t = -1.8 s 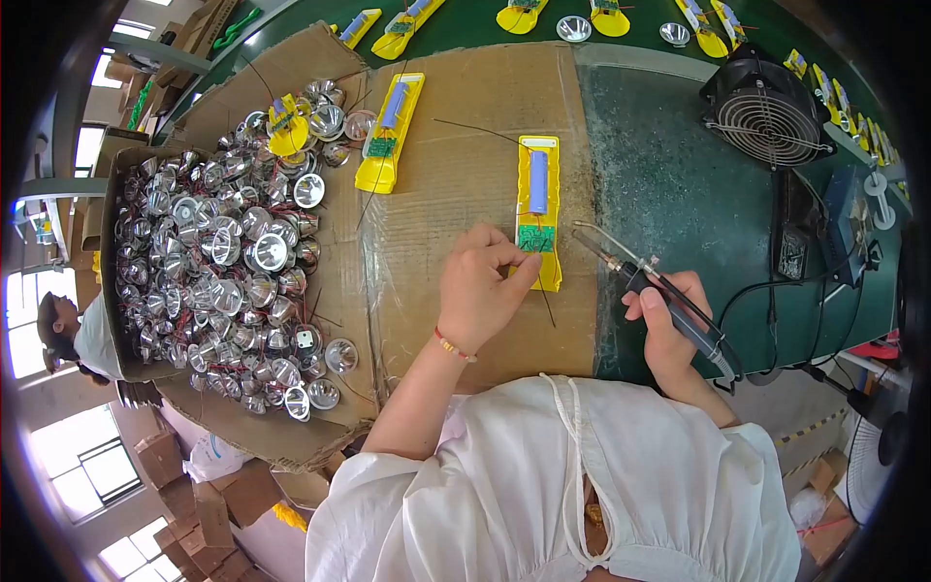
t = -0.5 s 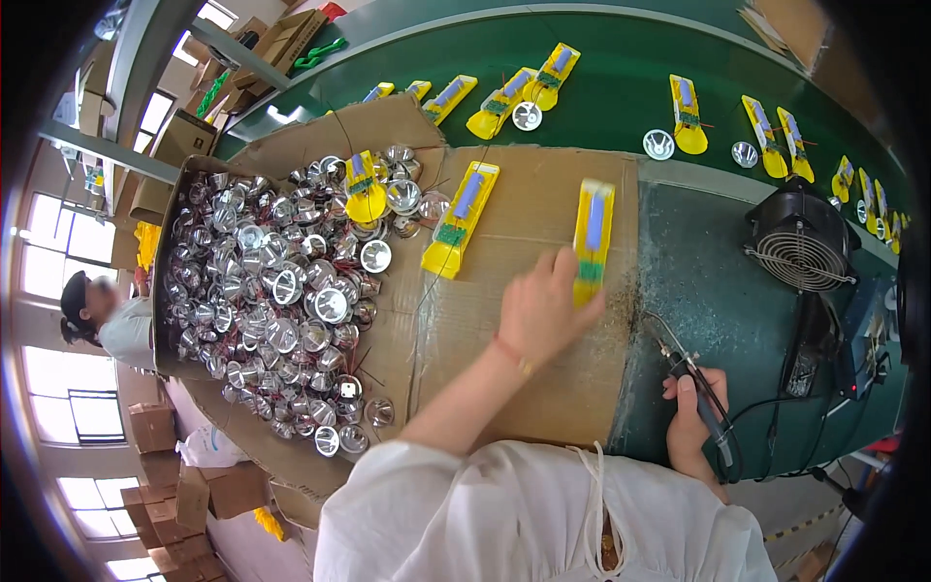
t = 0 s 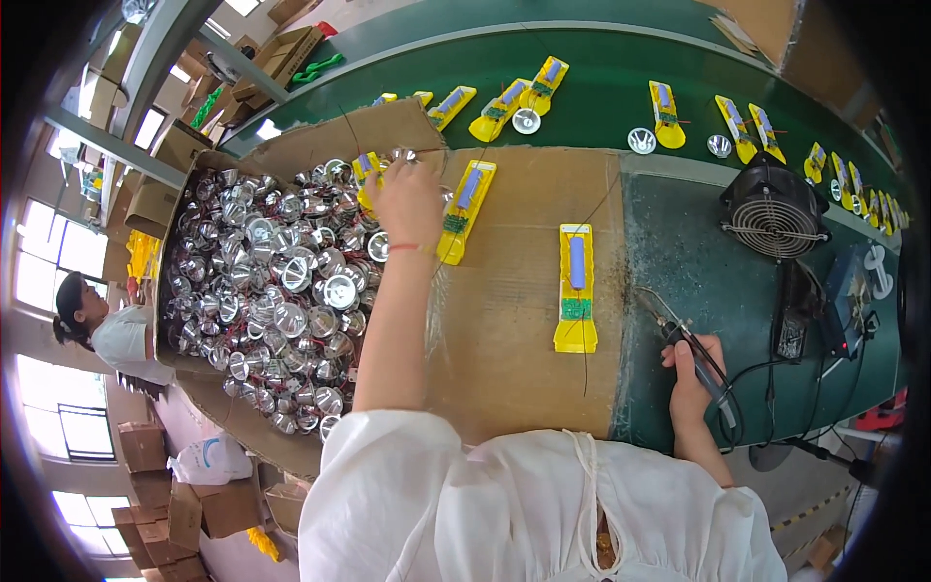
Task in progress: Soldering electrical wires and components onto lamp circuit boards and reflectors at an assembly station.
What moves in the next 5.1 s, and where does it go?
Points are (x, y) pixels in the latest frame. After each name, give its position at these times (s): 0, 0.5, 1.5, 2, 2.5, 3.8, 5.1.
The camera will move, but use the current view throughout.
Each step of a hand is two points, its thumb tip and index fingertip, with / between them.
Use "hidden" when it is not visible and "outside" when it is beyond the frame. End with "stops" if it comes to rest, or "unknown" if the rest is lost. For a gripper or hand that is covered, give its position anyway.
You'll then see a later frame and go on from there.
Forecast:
soldering iron: (698, 364) (668, 377) (688, 376) (675, 381) (669, 381) (711, 366) (711, 366)
yellow lamp housing with circuit board: (576, 288) (576, 288) (576, 288) (578, 283) (580, 283) (621, 235) (665, 122)
silver reflector with wires: hidden (537, 354) (540, 355) (545, 364) (547, 366) (566, 319) (652, 133)
left hand: (433, 173)/(430, 175) (554, 320)/(551, 325) (559, 310)/(555, 310) (565, 331)/(562, 327) (565, 328)/(559, 332) (582, 273)/(577, 279) (443, 194)/(436, 170)
right hand: (681, 339)/(685, 339) (636, 367)/(646, 357) (664, 358)/(671, 355) (651, 362)/(658, 359) (636, 364)/(645, 359) (688, 346)/(695, 344) (690, 336)/(692, 336)

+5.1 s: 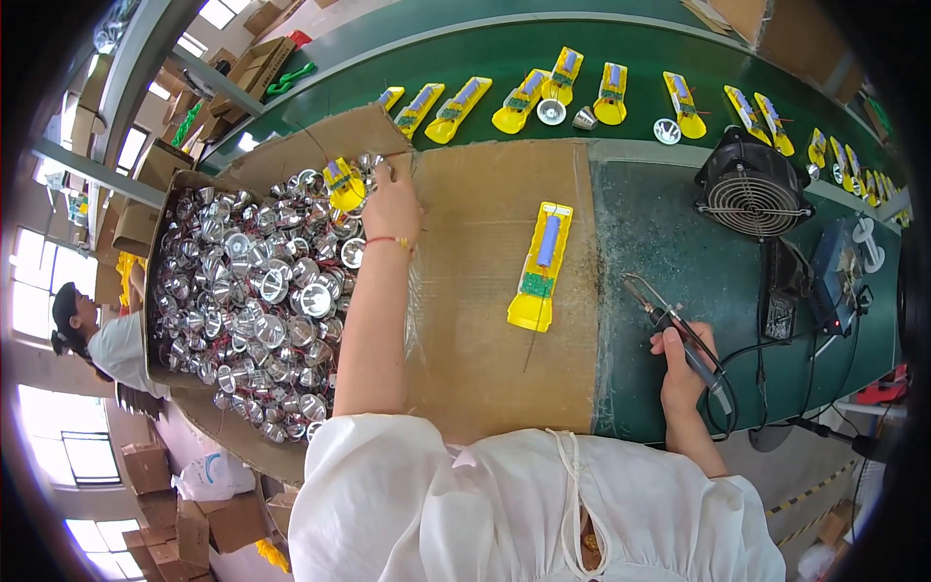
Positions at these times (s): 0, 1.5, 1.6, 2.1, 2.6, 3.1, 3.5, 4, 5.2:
soldering iron: (694, 354) (648, 349) (648, 350) (639, 355) (641, 353) (663, 359) (683, 360) (678, 371) (650, 365)
yellow lamp housing with circuit board: (540, 266) (548, 265) (548, 265) (547, 264) (548, 264) (546, 264) (544, 262) (672, 134) (555, 266)
silver reflector with wires: hidden hidden hidden hidden hidden hidden (511, 327) (635, 181) hidden
left hand: (414, 198)/(406, 176) (529, 293)/(518, 298) (529, 293)/(518, 298) (531, 300)/(523, 302) (533, 299)/(525, 296) (532, 300)/(525, 300) (517, 293)/(511, 300) (636, 152)/(624, 162) (542, 303)/(537, 305)
right hand: (670, 325)/(673, 325) (617, 329)/(624, 328) (617, 330)/(624, 328) (607, 337)/(615, 332) (610, 335)/(618, 331) (632, 336)/(638, 334) (656, 338)/(661, 334) (644, 347)/(654, 343) (617, 348)/(626, 343)

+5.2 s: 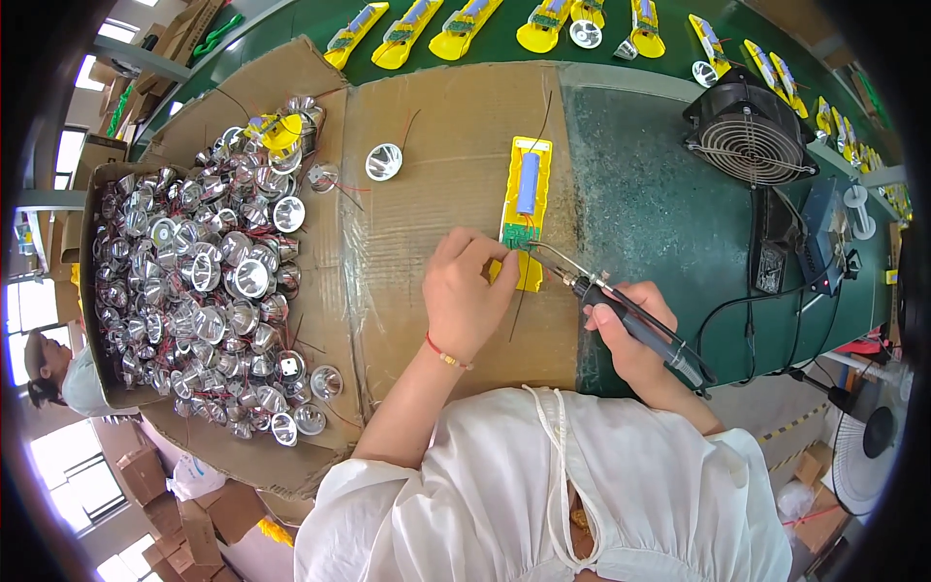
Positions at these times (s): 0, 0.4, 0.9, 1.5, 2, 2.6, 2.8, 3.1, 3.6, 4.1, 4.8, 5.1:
soldering iron: (639, 324) (650, 323) (666, 323) (660, 319) (666, 323) (678, 306) (679, 309) (672, 322) (634, 309) (645, 309) (641, 317) (651, 315)
yellow lamp housing with circuit board: (524, 214) (525, 215) (534, 210) (707, 35) (747, 53) stops
yellow lamp housing with circuit board: (544, 23) (544, 23) (544, 23) (544, 23) (544, 23) (544, 23) (544, 23) (544, 23) (544, 23) (527, 207) stops
silver reflector with wires: hidden hidden hidden (643, 87) (722, 66) stops
silver reflector with wires: (383, 162) (383, 162) (383, 162) (383, 162) (383, 162) (383, 162) (412, 208) (460, 283) hidden hidden hidden hidden
left hand: (508, 255)/(503, 258) (508, 254)/(502, 258) (502, 252)/(493, 253) (636, 55)/(622, 55) (542, 34)/(531, 35) (431, 153)/(408, 158) (413, 133)/(396, 136) (473, 226)/(468, 236) (500, 249)/(491, 255) (500, 246)/(491, 257) (516, 254)/(512, 253) (516, 253)/(510, 251)
right hand: (600, 306)/(609, 298) (618, 302)/(626, 293) (637, 302)/(644, 295) (626, 299)/(638, 294) (627, 299)/(637, 292) (650, 281)/(658, 278) (651, 283)/(659, 280) (630, 298)/(640, 290) (594, 288)/(602, 281) (610, 287)/(617, 281) (604, 294)/(612, 290) (617, 289)/(624, 286)

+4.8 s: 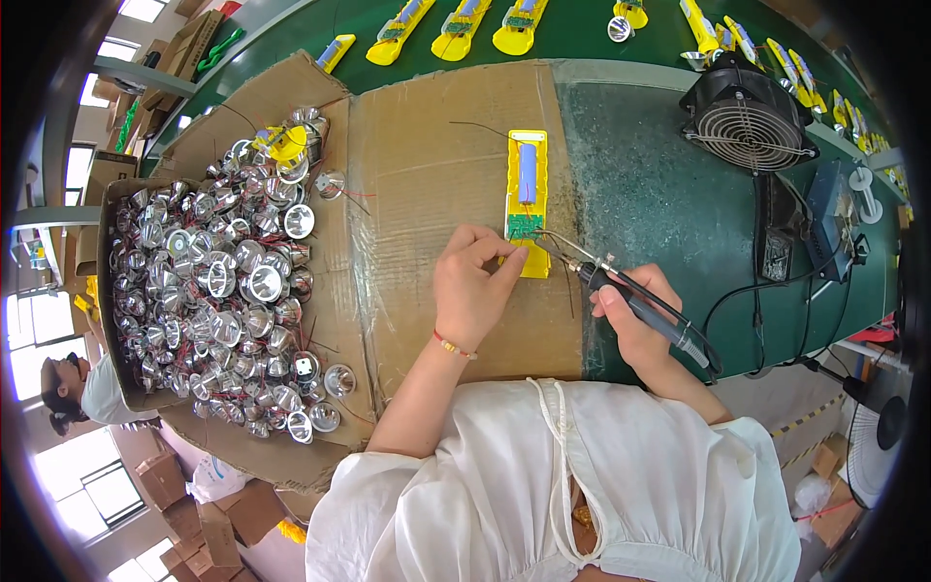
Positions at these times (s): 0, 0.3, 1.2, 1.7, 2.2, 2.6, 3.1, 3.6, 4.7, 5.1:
soldering iron: (643, 308) (652, 305) (669, 298) (680, 287) (690, 299) (647, 309) (644, 308) (655, 312) (651, 302) (673, 307)
yellow lamp housing with circuit board: (527, 204) (526, 204) (626, 8) stops
yellow lamp housing with circuit board: (521, 22) (521, 22) (543, 13) (533, 132) (534, 205) (528, 204) (531, 206) stops
silver reflector with wires: (330, 185) (330, 185) (330, 185) (330, 185) hidden hidden hidden hidden hidden (498, 292)
left hand: (518, 250)/(513, 250) (518, 250)/(512, 248) (552, 6)/(529, 3) (504, 178)/(490, 191) (390, 200)/(387, 201) (511, 246)/(507, 243) (514, 244)/(512, 245) (514, 246)/(509, 244) (510, 240)/(506, 244) (501, 240)/(496, 243)
right hand: (604, 286)/(613, 283) (616, 281)/(624, 277) (635, 273)/(642, 270) (652, 264)/(656, 260) (660, 270)/(663, 266) (604, 289)/(614, 281) (607, 288)/(614, 283) (621, 289)/(628, 284) (611, 279)/(619, 275) (641, 281)/(648, 277)

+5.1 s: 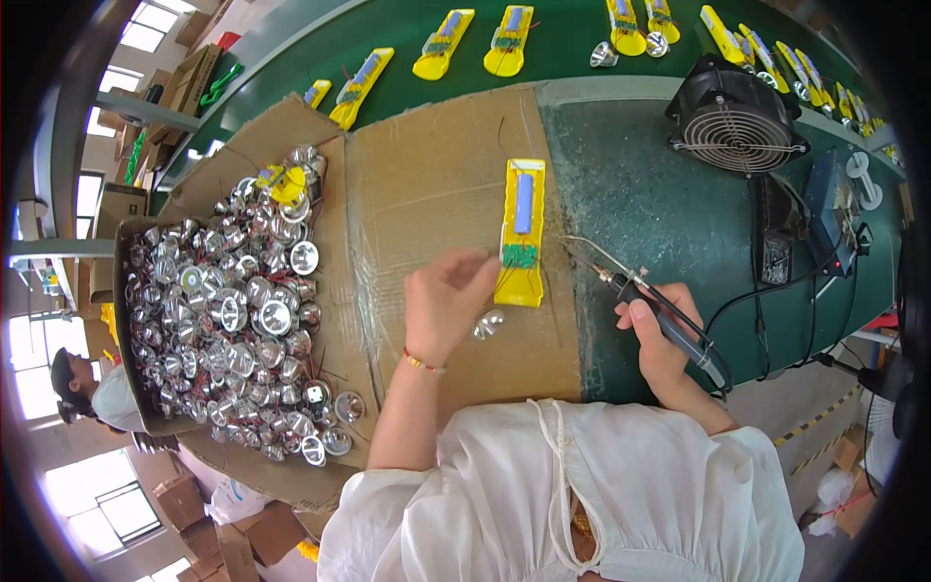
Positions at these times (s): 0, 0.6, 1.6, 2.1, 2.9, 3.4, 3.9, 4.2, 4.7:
soldering iron: (668, 324) (664, 317) (678, 324) (627, 324) (654, 330) (647, 341) (634, 331) (647, 331) (670, 325)
yellow lamp housing with circuit board: (521, 233) (583, 32) stops
yellow lamp housing with circuit board: (508, 41) (508, 41) (508, 41) (508, 41) (508, 41) (505, 235) (507, 236) (509, 236) (601, 27)
silver reflector with wires: (487, 323) (592, 66) stops
silver reflector with wires: hidden hidden (421, 257) (485, 336) (487, 338) hidden hidden hidden (560, 62)
left hand: (495, 268)/(491, 272) (488, 51)/(480, 58) (399, 250)/(398, 245) (489, 284)/(484, 290) (493, 282)/(480, 280) (506, 303)/(500, 300) (504, 292)/(496, 295) (503, 288)/(494, 290) (485, 287)/(482, 292)
right hand: (633, 300)/(642, 295) (629, 291)/(637, 289) (639, 299)/(646, 291) (582, 311)/(591, 302) (616, 309)/(624, 304) (608, 321)/(616, 315) (587, 312)/(595, 304) (603, 310)/(610, 304) (633, 301)/(641, 297)

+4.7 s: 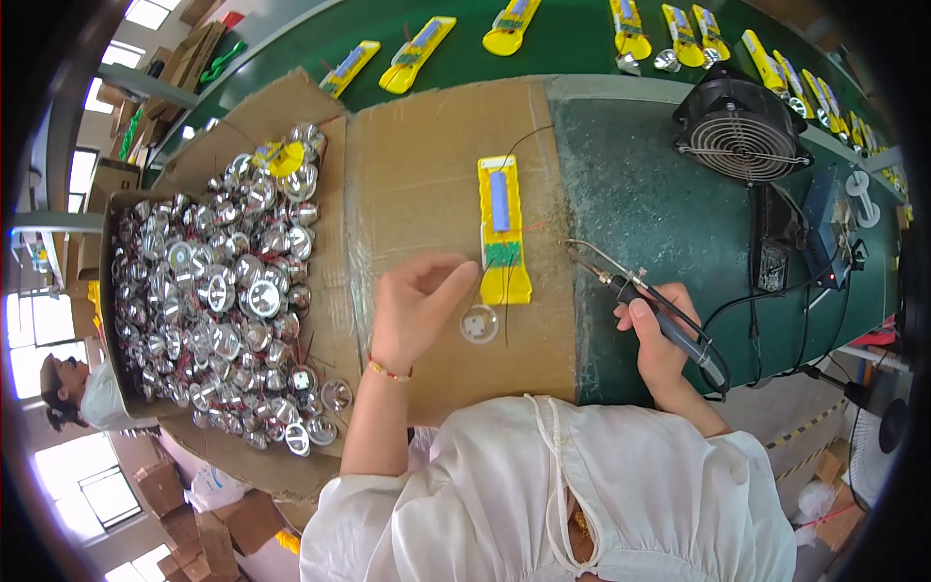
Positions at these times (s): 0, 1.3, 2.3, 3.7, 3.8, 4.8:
soldering iron: (668, 324) (661, 321) (659, 317) (666, 342) (664, 344) (621, 326)
yellow lamp housing with circuit board: (511, 25) (511, 25) (511, 25) (511, 25) (511, 25) (511, 237)
silver reflector with wires: hidden hidden hidden (332, 219) (376, 234) hidden
right hand: (632, 298)/(640, 295) (621, 290)/(630, 294) (616, 289)/(624, 290) (634, 316)/(642, 313) (628, 319)/(636, 315) (580, 307)/(588, 307)

